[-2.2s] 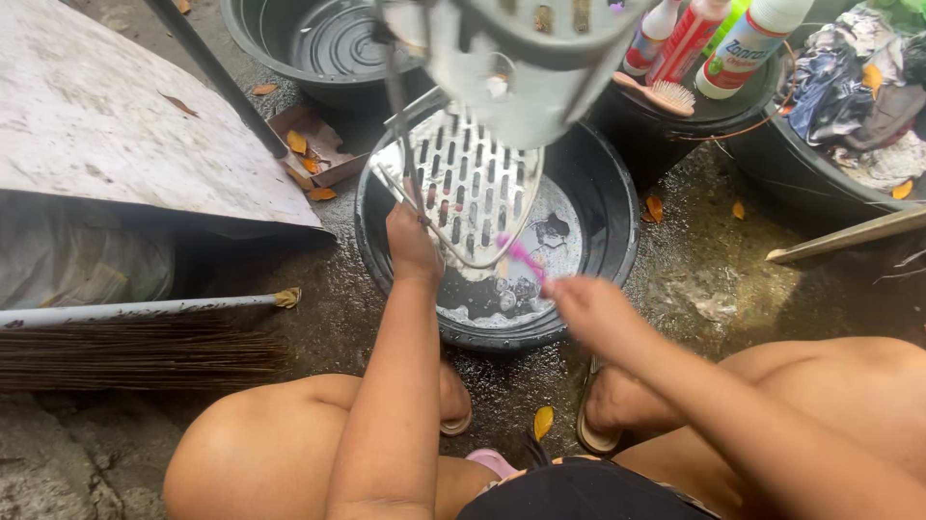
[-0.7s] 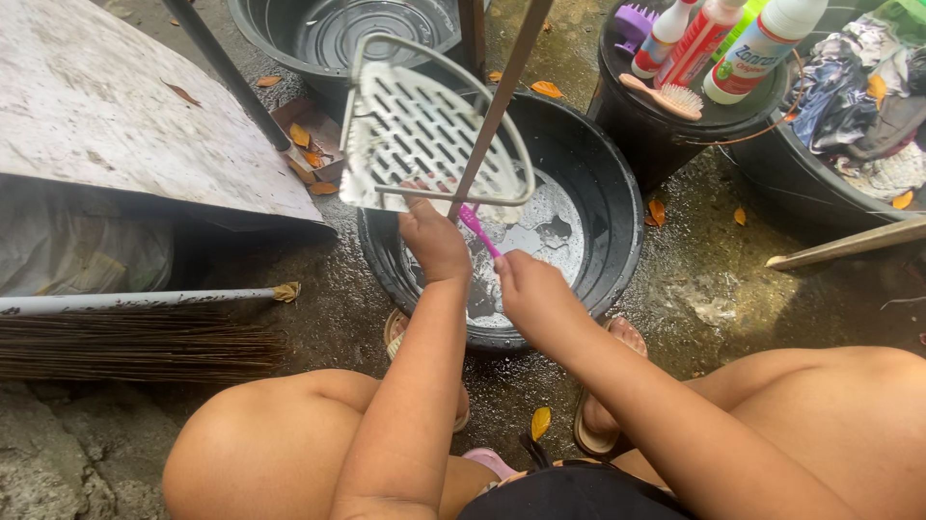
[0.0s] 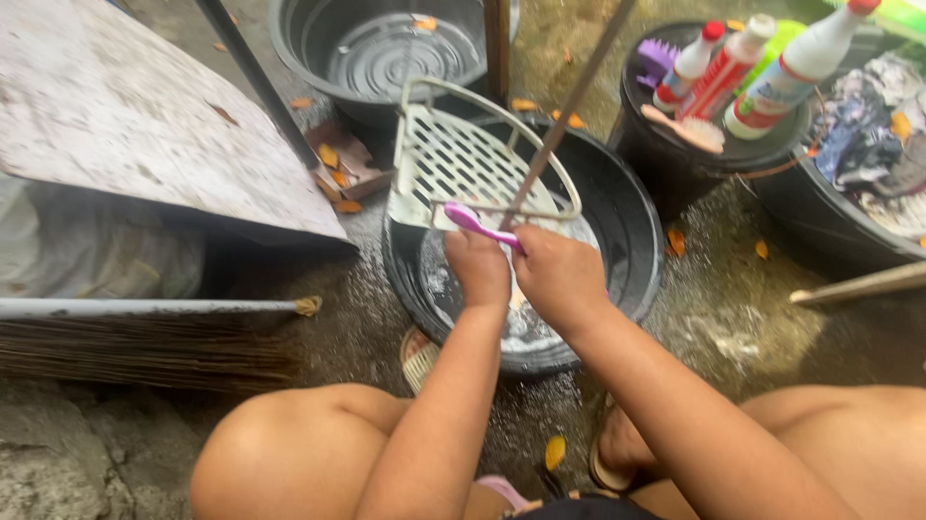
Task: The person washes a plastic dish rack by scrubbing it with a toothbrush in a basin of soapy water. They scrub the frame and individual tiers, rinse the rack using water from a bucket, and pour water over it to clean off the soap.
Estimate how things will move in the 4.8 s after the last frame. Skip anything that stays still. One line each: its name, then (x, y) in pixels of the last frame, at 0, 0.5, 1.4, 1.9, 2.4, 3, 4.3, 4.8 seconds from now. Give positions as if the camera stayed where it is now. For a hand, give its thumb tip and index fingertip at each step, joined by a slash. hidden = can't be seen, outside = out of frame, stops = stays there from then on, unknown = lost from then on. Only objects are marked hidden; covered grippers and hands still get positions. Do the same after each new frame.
pink and white toothbrush: (492, 231) (500, 238) (499, 262) (561, 230) (524, 235) (545, 233) (535, 234) (553, 232)
left hand: (469, 205)/(491, 219) (478, 207)/(491, 215) (467, 206)/(499, 220) (451, 198)/(481, 217) (456, 202)/(487, 213) stops
right hand: (516, 246)/(517, 244) (517, 247)/(523, 252) (525, 262)/(518, 252) (537, 245)/(551, 241) (517, 244)/(525, 247) (523, 244)/(531, 236) (535, 247)/(541, 244) (553, 245)/(559, 244)

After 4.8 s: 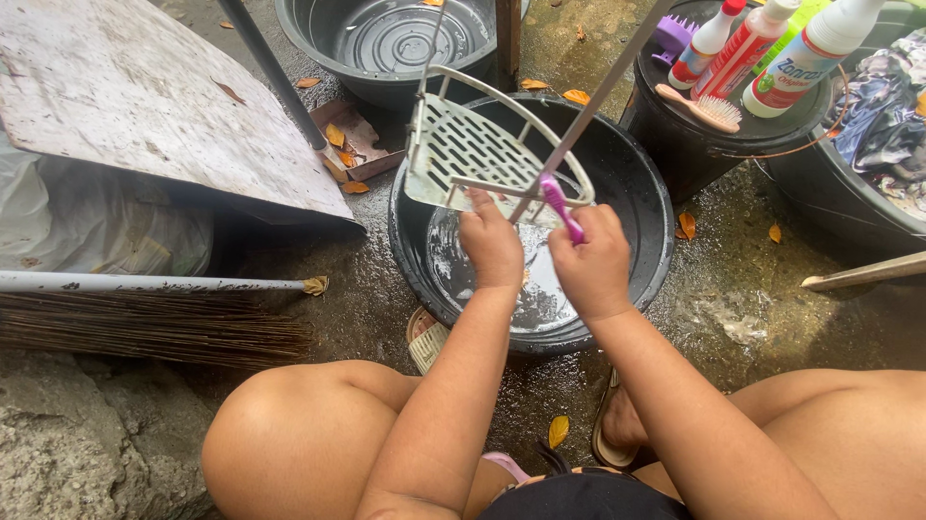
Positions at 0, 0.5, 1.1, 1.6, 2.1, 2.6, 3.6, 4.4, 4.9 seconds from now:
white two-tier corner rack: (492, 149) (483, 154) (493, 155) (535, 154) (693, 275) (693, 253) (679, 205) (740, 232) (689, 154)
pink and white toothbrush: (566, 215) (546, 216) (547, 221) (625, 200) (550, 194) (575, 174) (581, 165) (539, 172) (596, 158)
left hand: (471, 184)/(501, 204) (470, 189)/(502, 217) (481, 190)/(509, 212) (458, 195)/(479, 201) (520, 213)/(537, 222) (526, 208)/(543, 213) (524, 208)/(543, 216) (534, 211)/(550, 220) (523, 203)/(541, 215)
right hand: (565, 229)/(572, 227) (531, 228)/(536, 224) (547, 233)/(556, 229) (640, 228)/(633, 201) (594, 204)/(579, 190) (582, 201)/(579, 185) (600, 214)/(594, 175) (587, 225)/(562, 185) (611, 199)/(604, 192)

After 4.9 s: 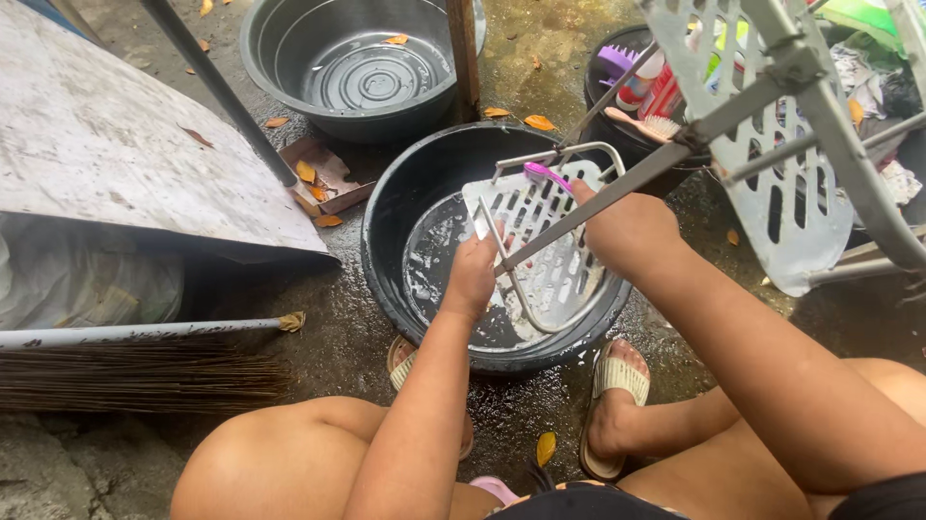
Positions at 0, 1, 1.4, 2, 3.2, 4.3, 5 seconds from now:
white two-tier corner rack: (644, 173) (644, 222) (635, 199) (627, 186) (574, 153) (513, 153) (568, 214)
pink and white toothbrush: (558, 181) (515, 201) (536, 190) (507, 223) (570, 192) (645, 244) (717, 128)
left hand: (494, 225)/(513, 235) (495, 232)/(513, 237) (493, 233)/(513, 247) (483, 229)/(500, 237) (474, 227)/(491, 241) (444, 226)/(462, 236) (468, 263)/(480, 278)
right hand: (574, 218)/(569, 211) (546, 224)/(546, 215) (551, 232)/(549, 200) (551, 252)/(523, 222) (602, 222)/(587, 206) (633, 230)/(620, 244) (684, 136)/(666, 148)

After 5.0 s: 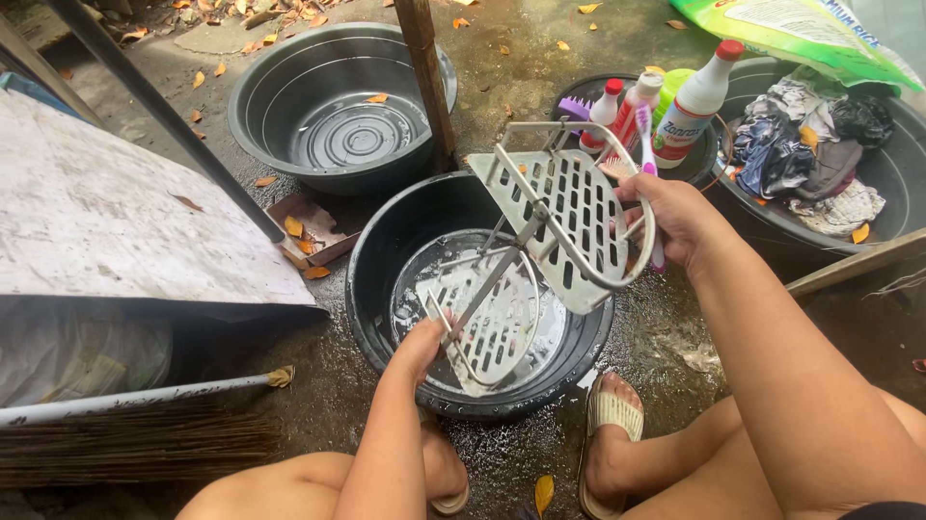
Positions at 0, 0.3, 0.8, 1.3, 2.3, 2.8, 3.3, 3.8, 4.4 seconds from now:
white two-tier corner rack: (532, 257) (515, 251) (391, 234) (230, 419) outside (232, 518) outside outside outside
pink and white toothbrush: (650, 173) (636, 161) (479, 157) (317, 283) (343, 308) (342, 326) (365, 326) (380, 328) (380, 331)
left hand: (446, 309)/(459, 323) (394, 247)/(382, 240) (313, 214)/(313, 220) (72, 472)/(120, 479) outside outside outside outside outside
right hand: (622, 182)/(610, 193) (612, 179)/(598, 196) (451, 158)/(459, 186) (284, 292)/(314, 301) (329, 331)/(340, 333) (335, 348)/(343, 349) (358, 351)/(372, 350) (375, 349)/(386, 353) (378, 353)/(386, 356)

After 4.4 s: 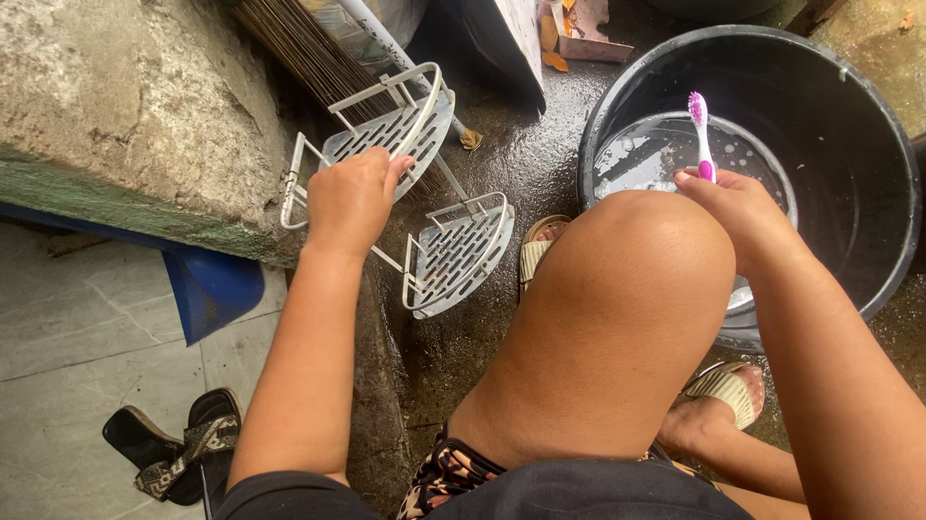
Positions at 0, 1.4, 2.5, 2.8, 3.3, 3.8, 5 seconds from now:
white two-tier corner rack: (412, 191) (419, 181) (517, 111) stops
pink and white toothbrush: (705, 156) (720, 203) (826, 338) (895, 340) (825, 337) (739, 293) (704, 295)
black plastic wash basin: (750, 185) (750, 185) (745, 198) (768, 187) (780, 150) (772, 99) (843, 104)
left hand: (410, 157)/(381, 183) (416, 134)/(386, 102) (617, 180)/(570, 170) (636, 134)/(613, 118) outside outside outside
right hand: (682, 175)/(674, 185) (685, 212)/(677, 219) (781, 323)/(796, 335) (816, 320)/(814, 323) (766, 304)/(755, 314) (690, 266)/(674, 283) (663, 271)/(663, 284)

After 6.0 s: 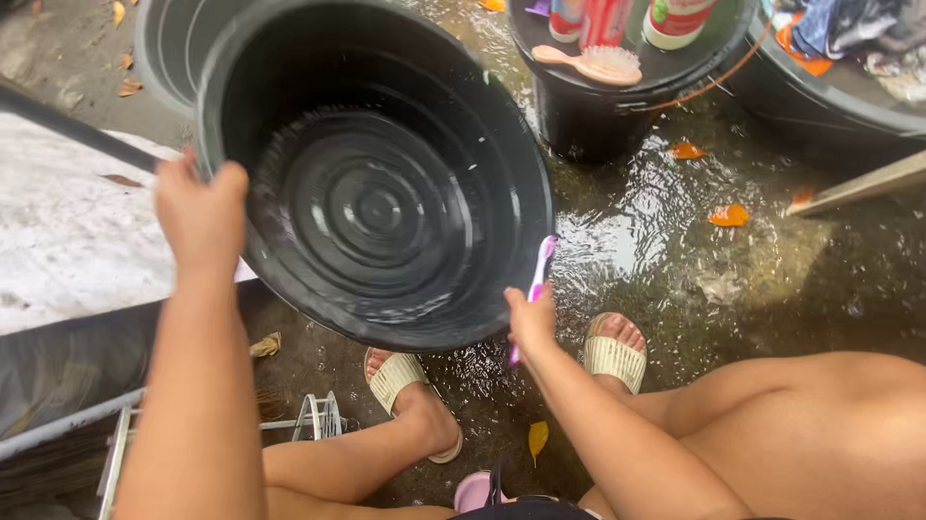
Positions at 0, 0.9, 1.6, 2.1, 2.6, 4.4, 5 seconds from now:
pink and white toothbrush: (532, 295) outside outside hidden hidden hidden hidden
black plastic wash basin: (376, 181) (455, 208) stops
left hand: (232, 170)/(199, 157) (687, 244)/(685, 187) (737, 155)/(752, 96) unknown
right hand: (508, 293)/(539, 283) outside outside outside unknown

